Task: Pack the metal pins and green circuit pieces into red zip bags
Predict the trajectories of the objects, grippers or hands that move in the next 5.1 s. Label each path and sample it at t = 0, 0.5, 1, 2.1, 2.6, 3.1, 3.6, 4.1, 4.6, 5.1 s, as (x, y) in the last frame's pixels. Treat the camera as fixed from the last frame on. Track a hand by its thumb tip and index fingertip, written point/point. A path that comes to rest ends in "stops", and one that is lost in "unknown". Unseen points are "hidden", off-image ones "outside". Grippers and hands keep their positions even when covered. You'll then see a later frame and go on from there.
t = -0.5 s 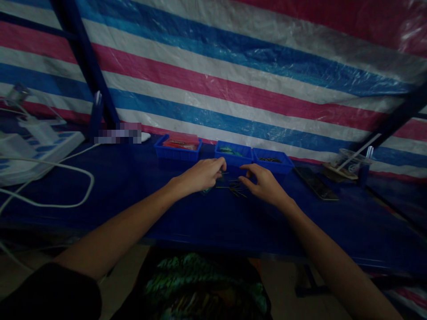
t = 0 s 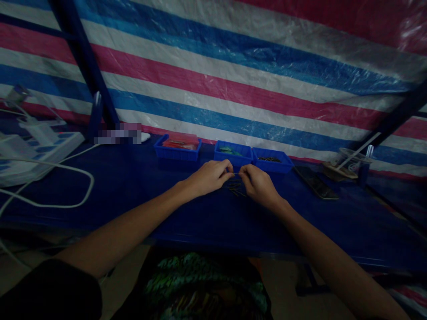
thin metal pin: (236, 173) (237, 173) (275, 157) hidden hidden hidden hidden hidden hidden hidden
thin metal pin: hidden hidden hidden (237, 172) (266, 152) hidden hidden hidden hidden hidden
left hand: (232, 175)/(232, 175) (235, 171)/(229, 180) (221, 185)/(221, 187) (233, 171)/(232, 177) (233, 171)/(232, 174) (221, 164)/(220, 167) (229, 175)/(231, 174) (232, 171)/(229, 177) (232, 186)/(232, 184) (229, 182)/(228, 186)
right hand: (241, 174)/(240, 177) (238, 176)/(239, 182) (274, 160)/(277, 158) (239, 176)/(239, 173) (267, 156)/(266, 156) (240, 181)/(237, 180) (241, 171)/(241, 178) (240, 173)/(239, 170) (272, 157)/(275, 156) (237, 182)/(236, 180)

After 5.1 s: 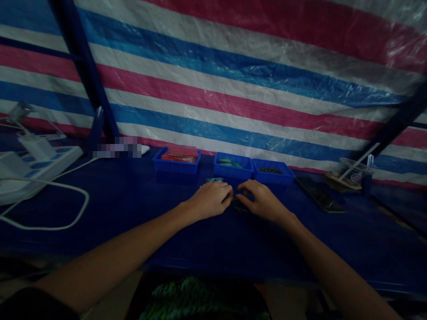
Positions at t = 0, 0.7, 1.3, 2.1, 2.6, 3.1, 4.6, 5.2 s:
small green circuit packet: hidden hidden hidden hidden hidden (216, 184) (244, 166) hidden
thin metal pin: (234, 196) (237, 187) hidden hidden hidden hidden hidden hidden
thin metal pin: hidden hidden hidden (238, 188) (272, 163) hidden hidden hidden
left hand: (230, 197)/(229, 200) (232, 185)/(231, 190) (235, 199)/(238, 199) (235, 189)/(234, 191) (226, 185)/(223, 183) (221, 191)/(216, 176) (232, 188)/(241, 181) (216, 185)/(217, 168)
right hand: (238, 197)/(237, 193) (240, 191)/(240, 192) (263, 197)/(259, 192) (242, 188)/(242, 195) (274, 166)/(272, 168) (241, 187)/(241, 180) (249, 167)/(246, 171) (241, 173)/(241, 170)

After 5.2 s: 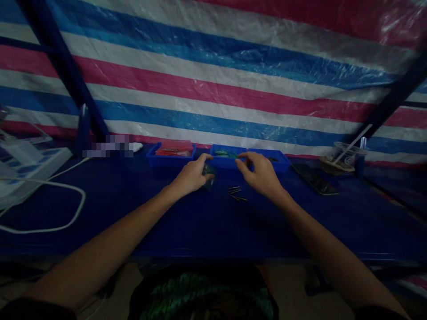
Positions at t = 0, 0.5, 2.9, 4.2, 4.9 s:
small green circuit packet: (209, 174) (229, 161) hidden hidden hidden
left hand: (213, 177)/(213, 160) (234, 173)/(235, 175) (265, 265)/(273, 265) (226, 174)/(224, 183) (227, 183)/(227, 184)
right hand: (237, 162)/(237, 160) (233, 164)/(229, 167) (212, 191)/(212, 191) (233, 178)/(231, 178) (263, 156)/(264, 150)

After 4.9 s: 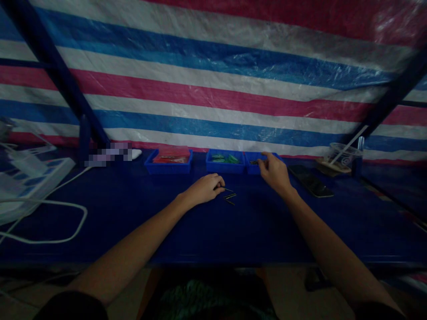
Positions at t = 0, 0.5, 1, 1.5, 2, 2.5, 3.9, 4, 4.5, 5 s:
thin metal pin: (226, 188) (227, 178) (228, 176) hidden hidden hidden hidden hidden hidden hidden
thin metal pin: hidden hidden hidden hidden (227, 179) (227, 177) (265, 149) hidden hidden hidden
left hand: (223, 188)/(223, 189) (224, 175)/(222, 184) (226, 175)/(225, 183) (229, 199)/(225, 199) (224, 177)/(223, 182) (224, 174)/(222, 185) (235, 196)/(231, 193) (234, 197)/(232, 197) (223, 176)/(227, 180) (223, 178)/(219, 186)
right hand: (258, 161)/(260, 154) (230, 179)/(230, 180) (231, 179)/(231, 179) (256, 164)/(258, 159) (232, 180)/(231, 182) (232, 178)/(231, 179) (272, 151)/(271, 150) (268, 155)/(268, 153) (228, 184)/(227, 181) (228, 181)/(229, 182)

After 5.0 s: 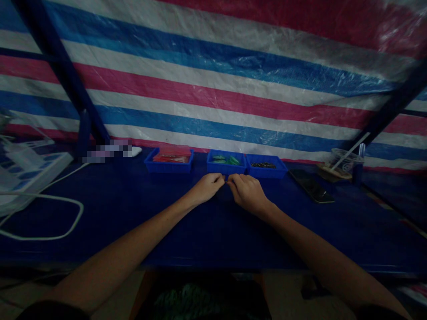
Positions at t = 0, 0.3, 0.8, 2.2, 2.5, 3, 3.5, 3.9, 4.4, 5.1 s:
blue plastic tray: (266, 166) (266, 166) (266, 166) (263, 166) (258, 167) (253, 168) stops
bunch of green circuit packets: (226, 160) (226, 160) (226, 160) (217, 163) (224, 163) (227, 166) (229, 168) (229, 168) (231, 173) (224, 185)
bunch of metal pins: (264, 165) (264, 165) (264, 165) (263, 167) (257, 167) (252, 170) (251, 171) (248, 174) (245, 178) (244, 180)
thin metal pin: (227, 181) (228, 182) (265, 154) hidden hidden hidden hidden hidden hidden hidden
left hand: (224, 179)/(220, 187) (224, 182)/(219, 187) (226, 169)/(227, 166) (213, 179)/(212, 172) (213, 173)/(222, 166) (224, 174)/(223, 167) (225, 177)/(226, 159) (226, 176)/(216, 156) (224, 178)/(219, 158) (216, 179)/(220, 160)
right hand: (229, 183)/(230, 184) (230, 182)/(230, 183) (264, 159)/(264, 158) (272, 162)/(274, 164) (266, 162)/(271, 157) (258, 163)/(261, 161) (256, 165)/(258, 162) (249, 166)/(254, 163) (248, 168)/(254, 160) (249, 168)/(252, 163)

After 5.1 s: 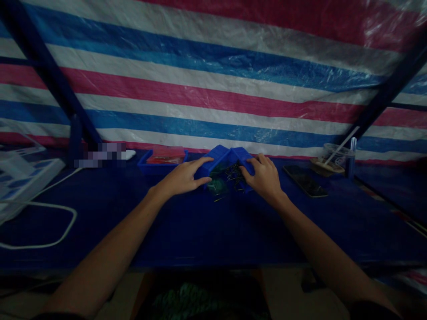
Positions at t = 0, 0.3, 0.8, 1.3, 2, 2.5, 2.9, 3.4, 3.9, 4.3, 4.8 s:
blue plastic tray: (213, 161) (213, 161) (208, 159) (211, 148) (219, 152) (222, 154) (219, 154) (214, 160) (214, 164) (212, 163) (211, 162)
blue plastic tray: (242, 165) (241, 165) (242, 162) (244, 161) (261, 162) (262, 159) (258, 161) (252, 163) (254, 164) (250, 162) (250, 161)
bunch of green circuit packets: (218, 184) (216, 186) (214, 182) (214, 182) (214, 182) (214, 182) (214, 182) (214, 182) (214, 182) (214, 182) (200, 195)
bunch of metal pins: (235, 179) (235, 179) (236, 182) (241, 186) stops
left hand: (210, 179)/(214, 160) (207, 180)/(213, 162) (204, 174)/(208, 157) (207, 143)/(206, 133) (213, 150)/(210, 141) (217, 161)/(228, 155) (216, 160)/(226, 154) (208, 169)/(220, 162) (208, 175)/(220, 167) (206, 172)/(222, 163) (243, 178)/(237, 177)
right hand: (242, 167)/(245, 162) (241, 168)/(245, 161) (242, 170)/(244, 159) (247, 175)/(247, 152) (269, 164)/(269, 152) (276, 155)/(286, 153) unknown

